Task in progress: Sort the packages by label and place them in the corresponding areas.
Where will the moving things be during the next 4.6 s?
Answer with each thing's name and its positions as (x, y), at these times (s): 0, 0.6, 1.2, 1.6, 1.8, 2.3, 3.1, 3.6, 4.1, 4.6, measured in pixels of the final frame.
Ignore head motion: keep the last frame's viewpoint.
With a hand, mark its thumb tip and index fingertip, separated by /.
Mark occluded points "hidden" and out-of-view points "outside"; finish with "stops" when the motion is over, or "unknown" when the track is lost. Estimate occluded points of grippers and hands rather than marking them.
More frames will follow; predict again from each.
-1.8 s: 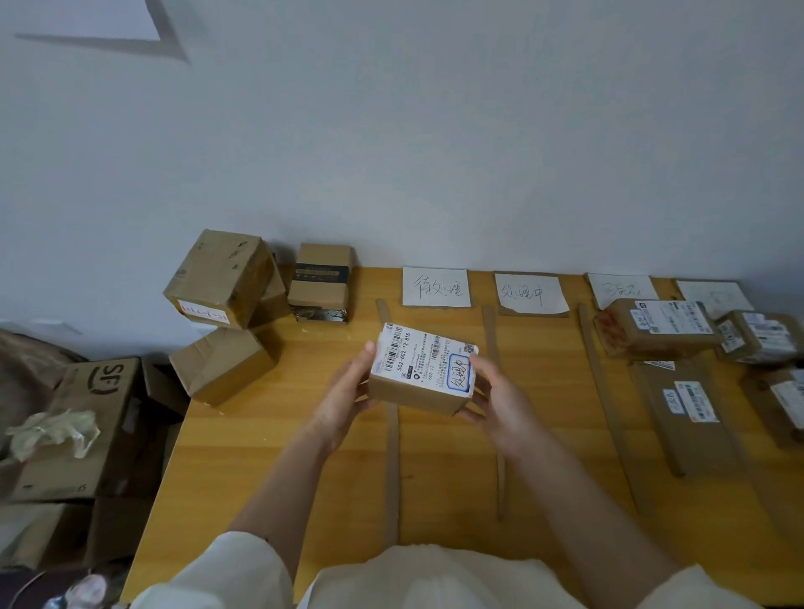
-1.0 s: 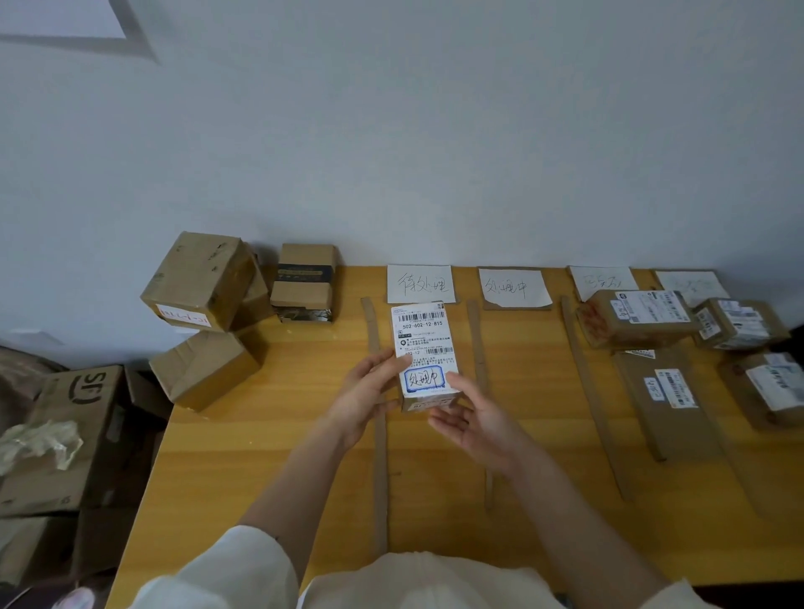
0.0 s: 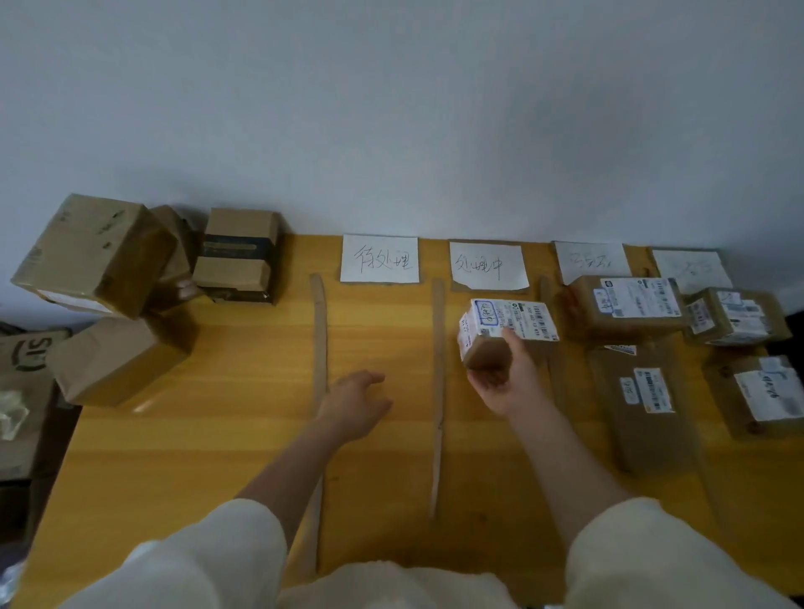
small cardboard box with wrap-around white label: (506, 331) (505, 307) stops
large cardboard box with yellow tape: (94, 255) (94, 255) (94, 255) (94, 255) (94, 255) (96, 253) (201, 284) (255, 340) (320, 367) (323, 402)
left hand: (392, 393)/(382, 371) (394, 392)/(384, 372) (330, 395)/(328, 386) (181, 403)/(179, 392) (84, 380)/(82, 366) (48, 300)/outside (65, 299)/(119, 300) (189, 341)/(222, 342) (233, 346)/(269, 344) (286, 429)/(303, 357)
right hand: (495, 329)/(491, 344) (492, 308)/(493, 314) (364, 371)/(359, 374) (217, 358)/(221, 363) (144, 311)/(165, 321) (72, 255)/(133, 278) (171, 356)/(225, 293) (270, 404)/(294, 309) (346, 367)/(361, 330) (354, 364)/(398, 332)

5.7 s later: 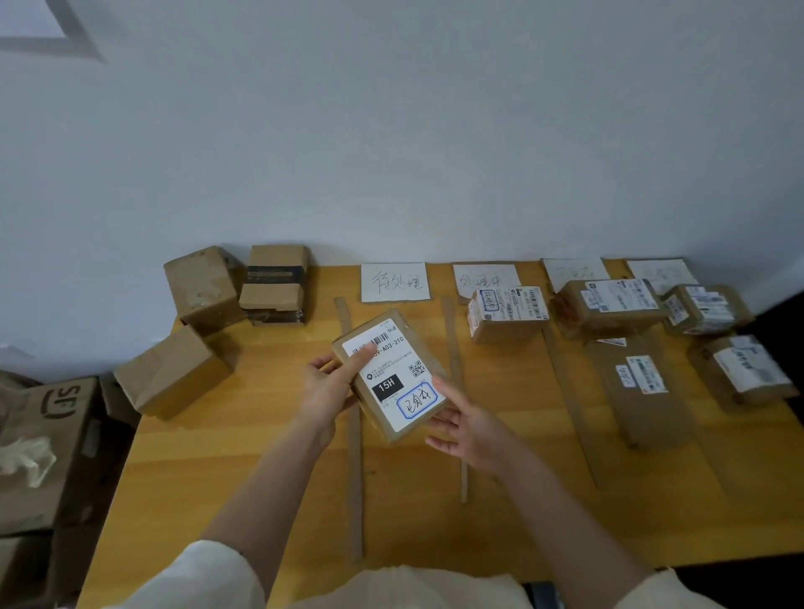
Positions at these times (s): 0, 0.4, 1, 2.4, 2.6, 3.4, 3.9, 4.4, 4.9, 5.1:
large cardboard box with yellow tape: (391, 374) (432, 379) (579, 401) (643, 372) (651, 372) stops
small oblong cardboard box with white label: (171, 372) (171, 372) (171, 372) (171, 372) (171, 372) (171, 372) (171, 372) (192, 376) (245, 367) (277, 373)
left hand: (373, 352)/(343, 355) (422, 354)/(388, 354) (511, 383)/(488, 384) (537, 404)/(521, 404) (514, 402)/(502, 404) (279, 401)/(270, 403) (131, 401)/(110, 413) (122, 386)/(105, 394) (156, 370)/(176, 380) (196, 365)/(208, 376)
right hand: (428, 397)/(421, 386) (479, 395)/(463, 399) (636, 425)/(606, 428) (685, 401)/(674, 414) (624, 407)/(617, 416) (351, 364)/(347, 369) (208, 352)/(221, 348) (186, 349)/(218, 343) (246, 331)/(259, 351) (278, 333)/(298, 361)

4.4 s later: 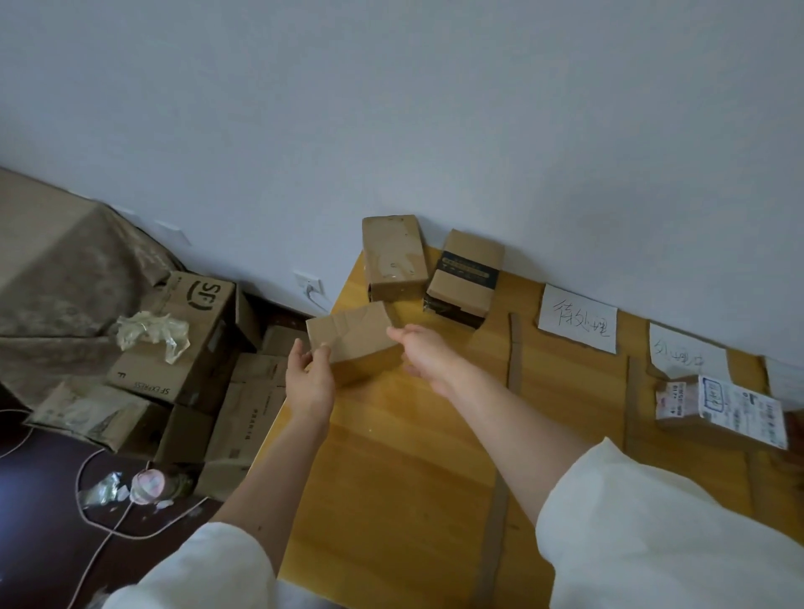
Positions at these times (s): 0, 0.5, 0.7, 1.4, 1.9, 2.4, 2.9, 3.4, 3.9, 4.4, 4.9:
small oblong cardboard box with white label: (354, 340) (418, 359) (448, 379) (513, 403) (557, 422) (592, 449) (722, 507) (725, 495) (735, 493) stops
left hand: (322, 343)/(296, 339) (369, 347)/(376, 360) (409, 359)/(410, 371) (496, 388)/(491, 391) (568, 426)/(537, 412) (614, 458)/(590, 449) (622, 504)/(586, 487) (628, 520)/(586, 495) (605, 497)/(576, 482) (504, 444)/(494, 438) (419, 375)/(411, 364)
right hand: (388, 329)/(405, 326) (470, 343)/(465, 364) (506, 360)/(493, 387) (548, 465)/(571, 423) (629, 462)/(603, 452) (667, 514)/(650, 490) (778, 549)/(757, 550) (776, 539)/(755, 534) (796, 513)/(784, 511) (592, 453)/(589, 457) (494, 333)/(508, 323)

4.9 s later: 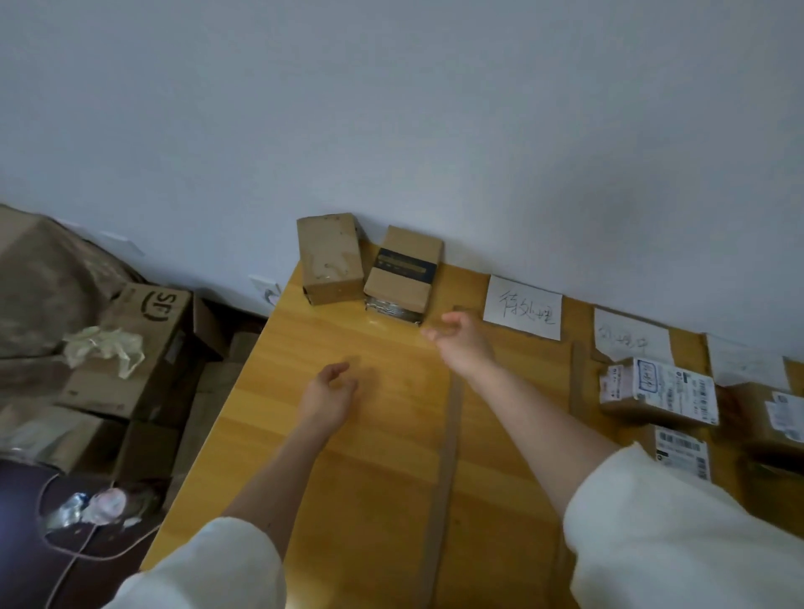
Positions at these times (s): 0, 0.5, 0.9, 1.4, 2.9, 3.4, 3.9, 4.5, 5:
cardboard box with black tape stripe: (403, 272) (403, 265) (409, 278) (413, 293) (526, 413) (541, 445) (522, 434) (536, 365) (536, 357)
left hand: (353, 376)/(348, 365) (339, 372)/(335, 344) (334, 369)/(331, 342) (344, 375)/(337, 350) (515, 400)/(511, 410) (535, 431)/(524, 441) (484, 415)/(482, 423) (411, 404)/(407, 391) (389, 394)/(384, 378)
right hand: (424, 328)/(442, 317) (365, 282)/(404, 260) (370, 297)/(422, 270) (385, 314)/(441, 287) (611, 444)/(555, 447) (603, 488)/(571, 488) (565, 464)/(547, 485) (519, 368)/(521, 380) (511, 357)/(512, 365)

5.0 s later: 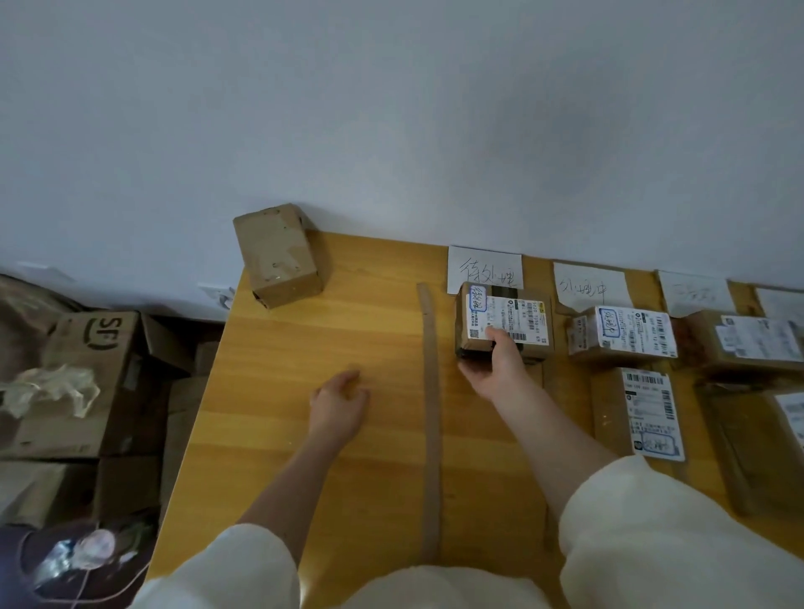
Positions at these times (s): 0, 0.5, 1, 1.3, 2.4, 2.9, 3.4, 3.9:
medium cardboard box with clear tape and 15H label: (278, 255) (278, 255) (278, 249) (292, 260) (460, 358) (495, 413) (496, 436) (494, 424)
left hand: (364, 387)/(357, 370) (316, 376)/(305, 347) (303, 393)/(277, 355) (303, 393)/(277, 357) (386, 359)/(395, 355) (491, 417)/(494, 425) (493, 421)/(467, 426) (485, 412)/(478, 421)
right hand: (480, 329)/(481, 336) (361, 317)/(379, 325) (235, 289)/(285, 247) (261, 305)/(298, 263) (542, 388)/(474, 402) (570, 448)/(525, 464) (534, 458)/(526, 473) (521, 450)/(520, 444)

